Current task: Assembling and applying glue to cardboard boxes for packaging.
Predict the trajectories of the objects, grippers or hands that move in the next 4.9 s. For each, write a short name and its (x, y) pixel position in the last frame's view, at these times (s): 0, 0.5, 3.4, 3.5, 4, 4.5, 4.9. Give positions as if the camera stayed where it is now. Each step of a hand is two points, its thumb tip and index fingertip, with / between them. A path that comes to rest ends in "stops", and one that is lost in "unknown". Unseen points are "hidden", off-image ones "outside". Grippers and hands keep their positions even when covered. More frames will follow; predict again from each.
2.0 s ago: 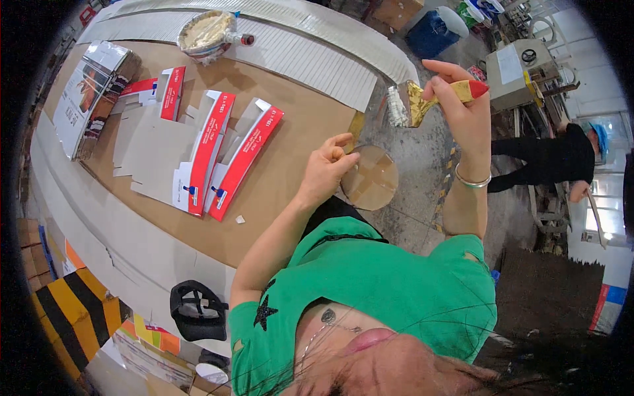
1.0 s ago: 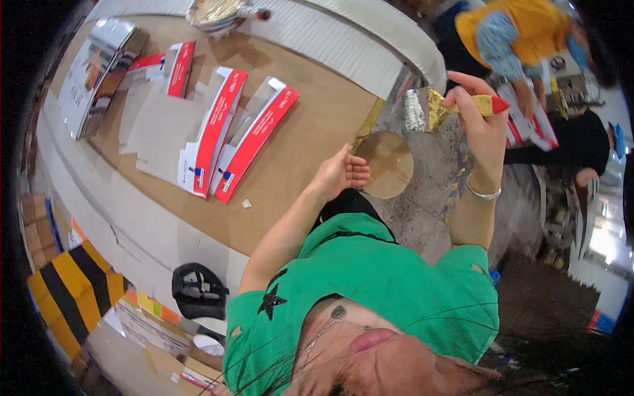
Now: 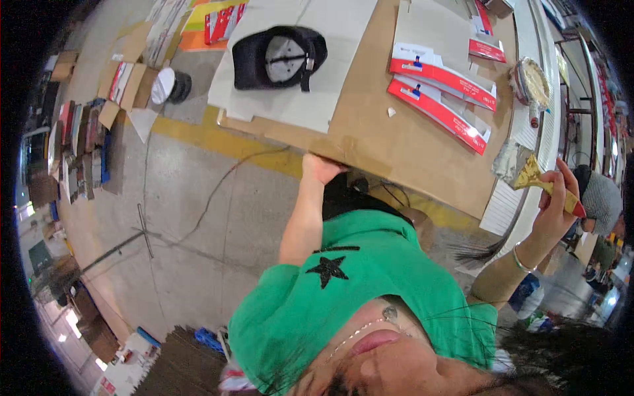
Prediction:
glue brush with yellow, red-tipped handle: (532, 175) (528, 183) (544, 184) (543, 184) (517, 82) (522, 76) (525, 76)
red and white cardboard yeast box: (441, 75) (441, 75) (455, 2) outside outside (460, 6) outside
left hand: (316, 136)/(336, 131) (364, 131)/(400, 142) outside outside (464, 5)/outside (456, 13)/(453, 3) (454, 26)/(457, 15)
right hand: (560, 176)/(560, 162) (559, 187)/(557, 173) (578, 192)/(567, 180) (576, 188)/(566, 176) (481, 50)/(501, 35) (491, 45)/(508, 30) (491, 51)/(510, 24)

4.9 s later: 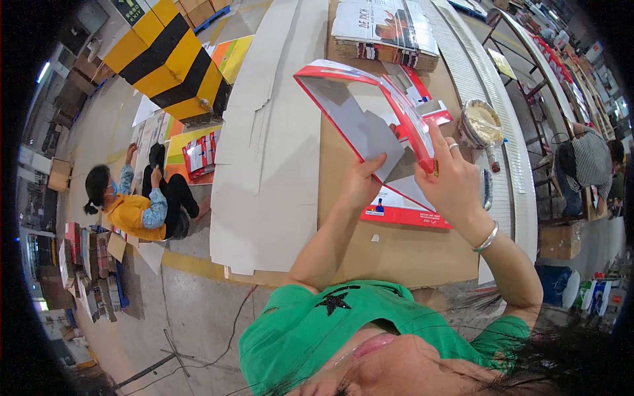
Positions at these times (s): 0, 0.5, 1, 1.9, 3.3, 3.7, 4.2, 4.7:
glue brush with yellow, red-tipped handle: (462, 176) (461, 178) (487, 178) (473, 205) (421, 162) (417, 160) (460, 185) (431, 162)
red and white cardboard yeast box: (369, 121) (372, 152) (391, 158) (422, 144) (415, 136) stops
left hand: (385, 152)/(386, 130) (325, 130)/(330, 115) (336, 148)/(339, 120) (366, 160)/(363, 138) (383, 161)/(365, 138) stops
right hand: (423, 167)/(434, 125) (410, 169)/(408, 144) (441, 167)/(434, 148) (531, 193)/(505, 190) (433, 161)/(434, 166) (427, 160)/(430, 165) (487, 198)/(493, 184) (441, 174)/(443, 173)

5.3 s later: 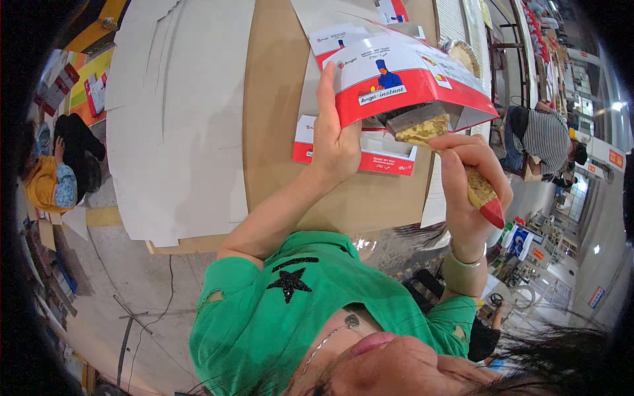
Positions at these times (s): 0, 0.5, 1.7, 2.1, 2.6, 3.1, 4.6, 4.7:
glue brush with yellow, red-tipped handle: (438, 139) (436, 133) (423, 150) (439, 148) (453, 162) (444, 214) (436, 234) (438, 236)
red and white cardboard yeast box: (408, 81) (408, 79) (406, 79) (402, 78) (400, 76) (407, 80) (426, 84) (426, 84)
left hand: (356, 110)/(328, 63) (356, 105)/(325, 61) (355, 108)/(331, 64) (351, 107)/(328, 62) (349, 106)/(327, 62) (349, 104)/(328, 63) (341, 103)/(331, 55) (339, 101)/(331, 57)
right hand: (440, 155)/(444, 158) (437, 151)/(442, 154) (437, 168)/(442, 172) (449, 168)/(454, 174) (469, 186)/(473, 193) (449, 199)/(462, 163) (427, 211)/(433, 176) (430, 213)/(437, 177)

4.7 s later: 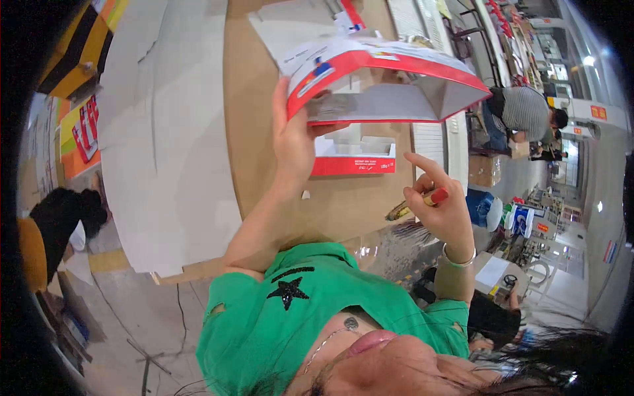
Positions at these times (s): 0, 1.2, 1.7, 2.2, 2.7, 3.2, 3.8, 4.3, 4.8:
glue brush with yellow, red-tipped handle: (414, 204) (476, 206) (494, 150) (451, 77) (438, 75) (436, 78) (465, 100) stops
red and white cardboard yeast box: (384, 81) (283, 28) stops
red and white cardboard yeast box: (347, 156) (359, 153) (390, 141) (382, 142) (384, 147) (381, 152) (386, 133) (412, 122) (406, 113)
left hand: (303, 109)/(290, 72) (304, 176)/(306, 131) (318, 162)/(300, 111) (305, 175)/(285, 126) (312, 177)/(291, 130) (310, 179)/(292, 134) (319, 144)/(296, 111) (313, 129)/(306, 99) (301, 124)/(291, 90)
right hand: (409, 193)/(407, 158) (470, 198)/(474, 182) (500, 151)/(493, 147) (437, 78)/(438, 75) (411, 83)/(418, 77) (412, 97)/(419, 87) (404, 141)/(411, 127) (386, 153)/(390, 142) (370, 152)/(369, 138)

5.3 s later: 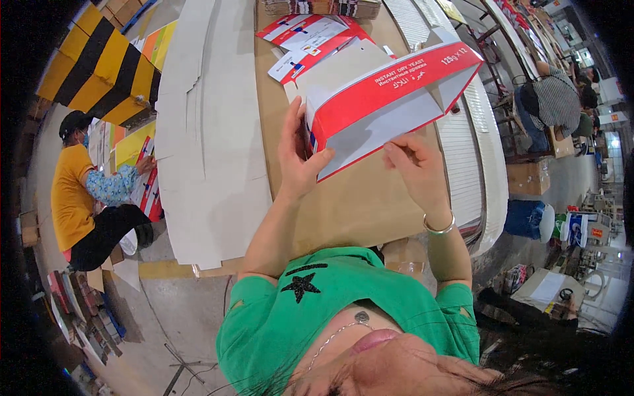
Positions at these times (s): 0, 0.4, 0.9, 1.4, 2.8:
red and white cardboard yeast box: (386, 104) (389, 111) (304, 83) (364, 107) (307, 137)
left hand: (331, 149)/(300, 96) (339, 160)/(304, 103) (321, 130)/(317, 114) (317, 133)/(296, 108) (295, 125)/(315, 117)
right hand: (390, 145)/(386, 144) (385, 145)/(377, 152) (360, 123)/(380, 86) (364, 136)/(370, 108) (346, 108)/(356, 67)

